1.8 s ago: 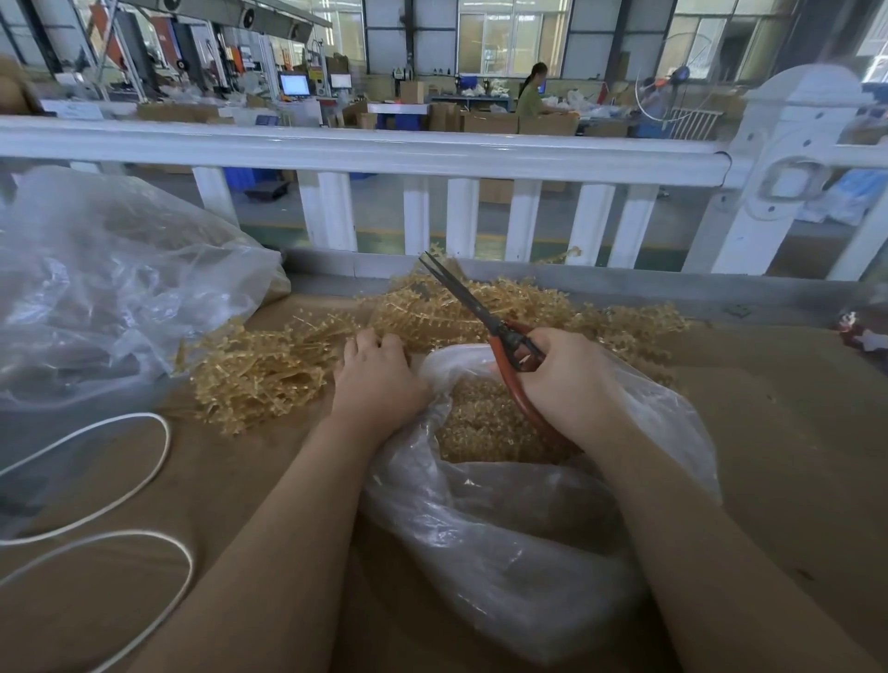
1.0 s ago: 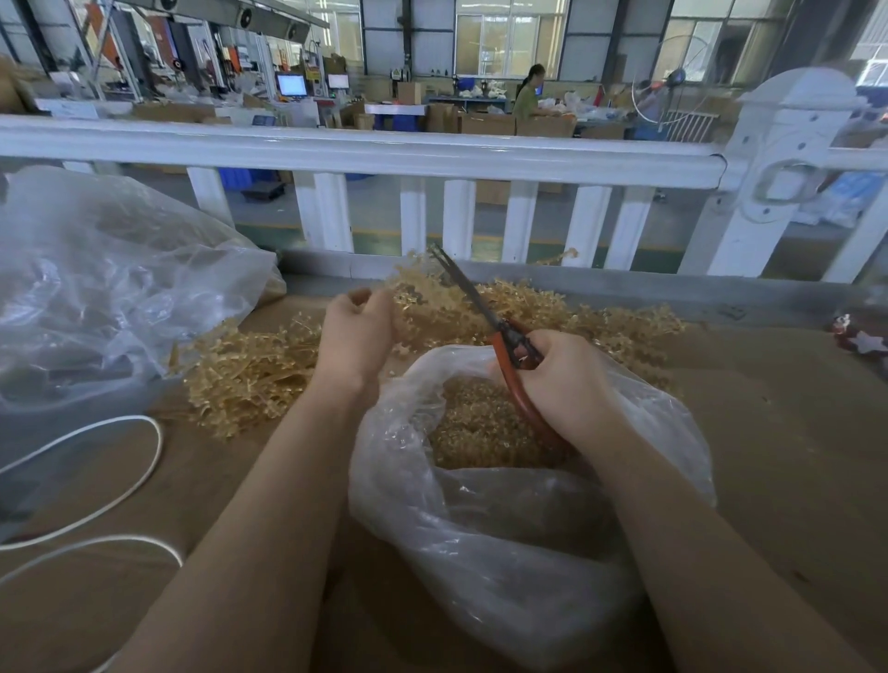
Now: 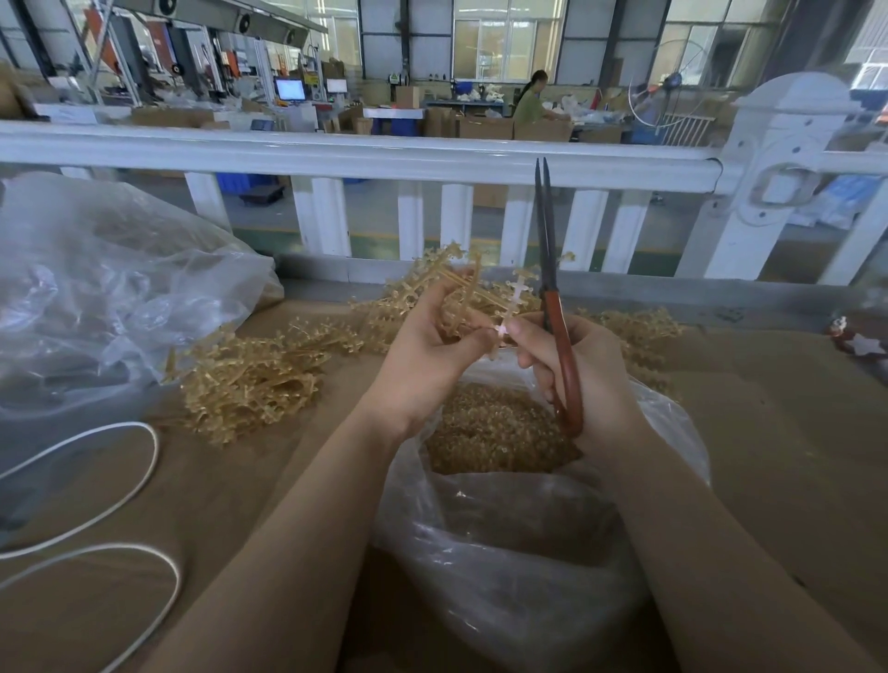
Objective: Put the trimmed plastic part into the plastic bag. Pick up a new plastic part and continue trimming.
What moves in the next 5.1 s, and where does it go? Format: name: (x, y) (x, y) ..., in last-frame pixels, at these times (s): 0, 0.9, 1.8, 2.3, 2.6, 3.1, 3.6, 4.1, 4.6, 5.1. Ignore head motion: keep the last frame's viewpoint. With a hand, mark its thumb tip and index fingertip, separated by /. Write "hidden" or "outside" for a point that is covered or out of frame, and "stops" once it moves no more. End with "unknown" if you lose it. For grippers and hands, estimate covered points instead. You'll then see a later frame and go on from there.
red-handled scissors: (551, 291) (565, 289) (562, 290) (560, 289) (547, 294) (547, 288) (526, 293) (540, 286) (527, 302) (500, 334)
golden plastic sprig: (480, 294) (479, 322) (492, 309) (476, 304) (475, 305) (470, 307) (470, 310) (452, 302) (423, 294) (409, 290)
left hand: (495, 332)/(479, 274) (483, 330)/(491, 308) (487, 308)/(503, 338) (504, 328)/(482, 299) (507, 330)/(505, 333) (487, 311)/(490, 327) (507, 340)/(498, 341) (488, 324)/(495, 327) (452, 299)/(463, 314) (431, 293)/(451, 305)
right hand: (510, 318)/(510, 331) (524, 316)/(518, 332) (516, 317)/(512, 337) (513, 317)/(510, 339) (504, 319)/(505, 340) (502, 337)/(511, 332) (481, 339)/(500, 330) (488, 329)/(505, 318) (479, 337)/(507, 317) (461, 374)/(503, 338)

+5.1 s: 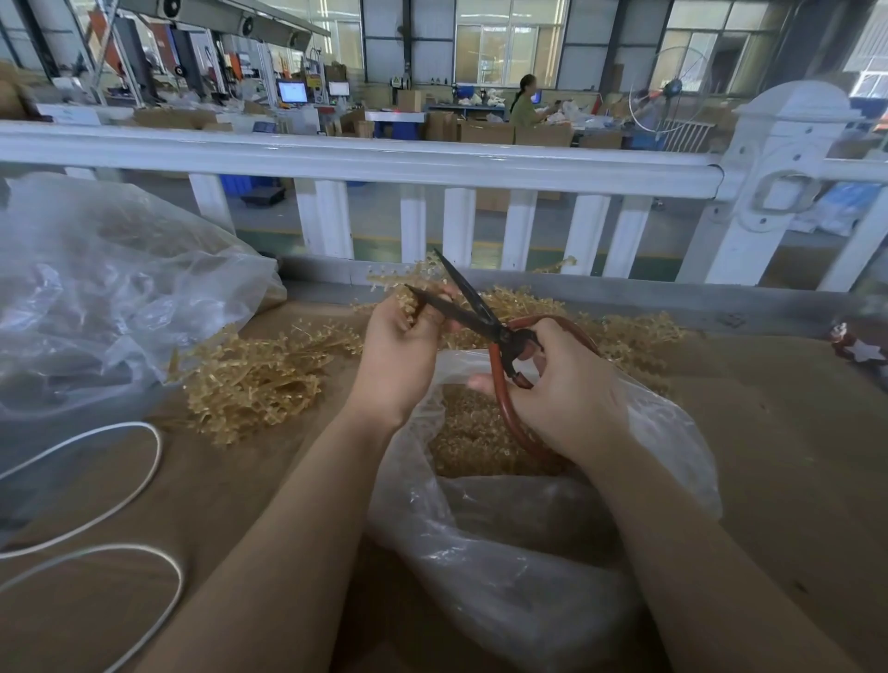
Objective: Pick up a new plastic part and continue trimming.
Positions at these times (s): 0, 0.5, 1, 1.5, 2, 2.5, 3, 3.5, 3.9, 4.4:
left hand: (436, 296)/(455, 308) (438, 296)/(457, 315) (435, 295)/(456, 319) (432, 299)/(450, 321) (431, 297)/(451, 312) (439, 304)/(450, 327) (436, 309)/(447, 319) (446, 313)/(454, 314) (444, 311)/(454, 313) (439, 308)/(450, 313)
right hand: (465, 377)/(506, 341) (466, 374)/(515, 353) (472, 373)/(514, 355) (471, 372)/(513, 355) (472, 373)/(516, 360) (474, 372)/(515, 356) (475, 372)/(511, 351) (476, 370)/(518, 349) (478, 365)/(518, 341) (480, 364)/(528, 357)

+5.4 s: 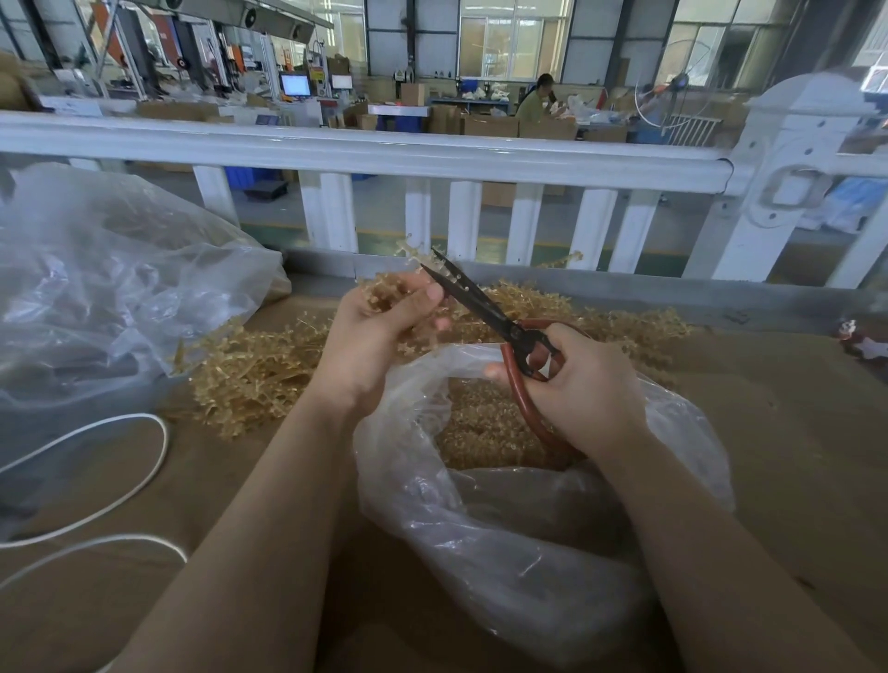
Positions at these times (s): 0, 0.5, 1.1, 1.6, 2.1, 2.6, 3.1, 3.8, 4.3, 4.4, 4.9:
red-handled scissors: (515, 334) (511, 337) (514, 333) (512, 336) (511, 337) (513, 335) (512, 335) (512, 336) (511, 336) (513, 335) (527, 310)
golden plastic sprig: (411, 284) (412, 287) (417, 296) (420, 299) (422, 301) (426, 306) (430, 309) (430, 308) (429, 307) (430, 307) (450, 323)
left hand: (441, 295)/(442, 293) (443, 304)/(451, 307) (454, 307)/(453, 306) (452, 304)/(459, 294) (457, 312)/(460, 306) (460, 312)/(465, 302) (465, 315)/(472, 310) (455, 310)/(468, 303) (448, 310)/(467, 307) (444, 309)/(457, 311) (465, 307)/(474, 311)
right hand: (488, 362)/(528, 360) (486, 365)/(517, 355) (485, 360)/(522, 352) (490, 364)/(520, 345) (487, 363)/(523, 348) (486, 363)/(518, 347) (486, 366)/(515, 342) (489, 363)/(514, 342) (487, 365)/(516, 352) (486, 365)/(517, 357) (494, 342)/(505, 349)

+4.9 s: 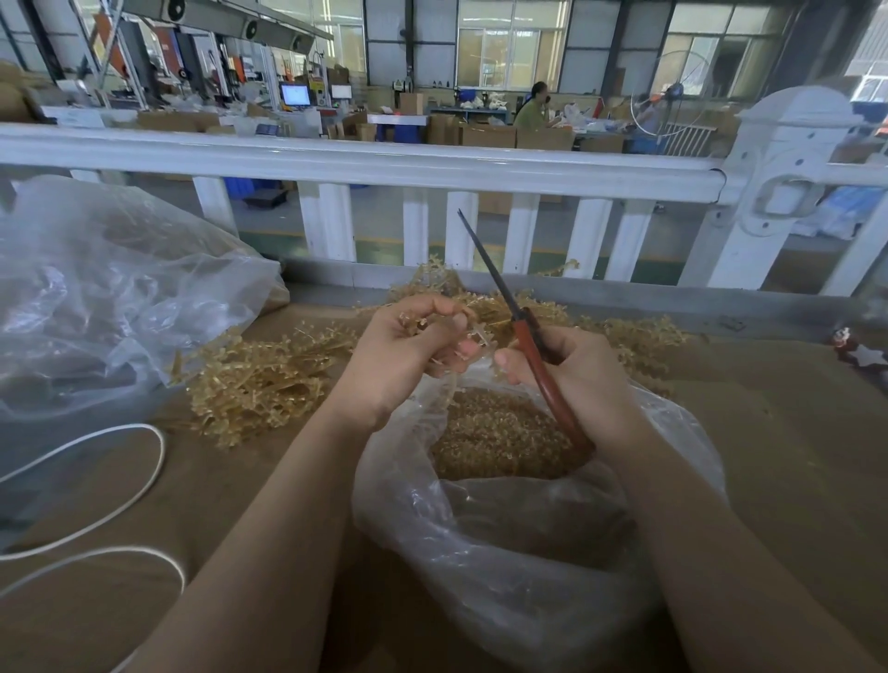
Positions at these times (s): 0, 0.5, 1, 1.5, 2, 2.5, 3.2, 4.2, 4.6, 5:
red-handled scissors: (522, 321) (559, 297) (542, 307) (505, 353) (506, 346) stops
golden plastic sprig: (445, 333) (483, 321) (438, 290) (416, 277) (422, 277) (422, 275) (429, 291) (432, 296) (436, 285) (434, 301)
left hand: (460, 318)/(469, 321) (496, 379)/(498, 363) (460, 319)/(459, 312) (446, 315)/(444, 310) (448, 324)/(450, 311) (447, 320)/(439, 305) (452, 325)/(449, 325) (458, 328)/(459, 328) (435, 305)/(446, 309) (443, 322)/(444, 324)
right hand: (489, 352)/(500, 358) (521, 328)/(530, 344) (499, 333)/(519, 340) (468, 383)/(506, 353) (474, 374)/(513, 351) (478, 375)/(523, 368) (478, 368)/(527, 364) (480, 368)/(532, 368) (482, 368)/(527, 360) (484, 372)/(522, 353)

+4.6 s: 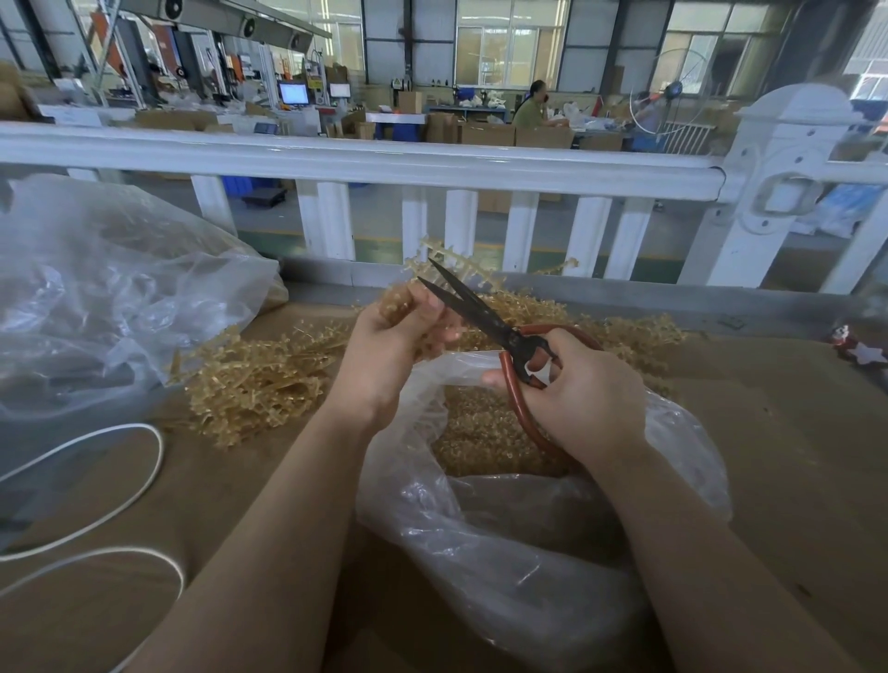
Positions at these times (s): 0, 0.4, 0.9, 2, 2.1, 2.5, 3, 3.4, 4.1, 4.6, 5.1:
red-handled scissors: (513, 341) (511, 341) (511, 342) (516, 343) (516, 342) (516, 341) (513, 342) (511, 343) (515, 324) (558, 300) (522, 331)
golden plastic sprig: (436, 283) (433, 300) (438, 308) (444, 315) (444, 316) (451, 337) (449, 342) (447, 343) (468, 351) (498, 313) (416, 300)
left hand: (435, 303)/(446, 308) (443, 321)/(444, 323) (460, 326)/(466, 327) (447, 317)/(456, 314) (451, 319)/(458, 316) (447, 308)/(461, 312) (446, 312)/(456, 312) (441, 313)/(460, 309) (471, 308)/(471, 307) (516, 361)/(519, 364) (447, 319)/(455, 319)
right hand: (483, 367)/(527, 359) (484, 371)/(522, 351) (482, 366)/(522, 353) (487, 368)/(529, 356) (488, 368)/(526, 352) (484, 366)/(529, 362) (484, 369)/(524, 363) (483, 370)/(535, 372) (486, 356)/(500, 366) (520, 325)/(523, 340) (484, 354)/(509, 346)

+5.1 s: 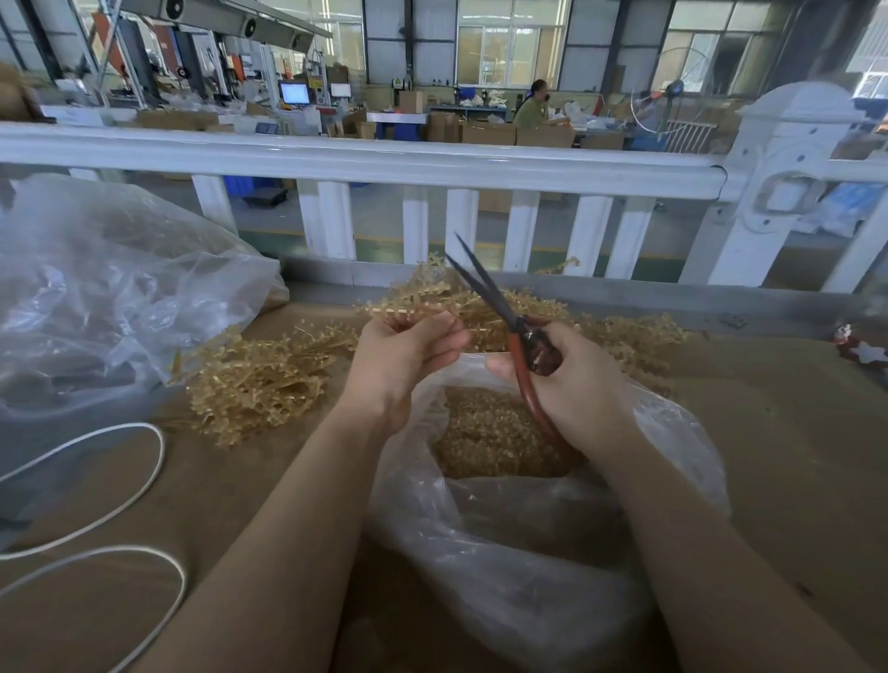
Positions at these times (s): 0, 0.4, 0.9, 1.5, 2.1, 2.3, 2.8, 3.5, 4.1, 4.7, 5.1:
red-handled scissors: (522, 330) (506, 349) (506, 349) (503, 354) (505, 352) (505, 351) stops
golden plastic sprig: (416, 300) (393, 291) (392, 285) (400, 281) (414, 282) (418, 278) (426, 291) stops
left hand: (447, 318)/(455, 319) (437, 319)/(448, 315) (448, 328)/(442, 313) (447, 339)/(436, 319) (447, 328)/(449, 320) (440, 326)/(445, 321) (433, 331)/(452, 327) (431, 332)/(455, 325) (439, 331)/(455, 337) (445, 330)/(457, 335) (446, 330)/(459, 331)
right hand: (484, 354)/(509, 345) (474, 373)/(506, 348) (473, 374)/(509, 348) (475, 377)/(512, 354) (477, 372)/(509, 350) (475, 371)/(513, 354) (484, 369)/(520, 353) (484, 376)/(516, 352) (484, 369)/(524, 360) (483, 369)/(526, 359) (488, 371)/(532, 366)

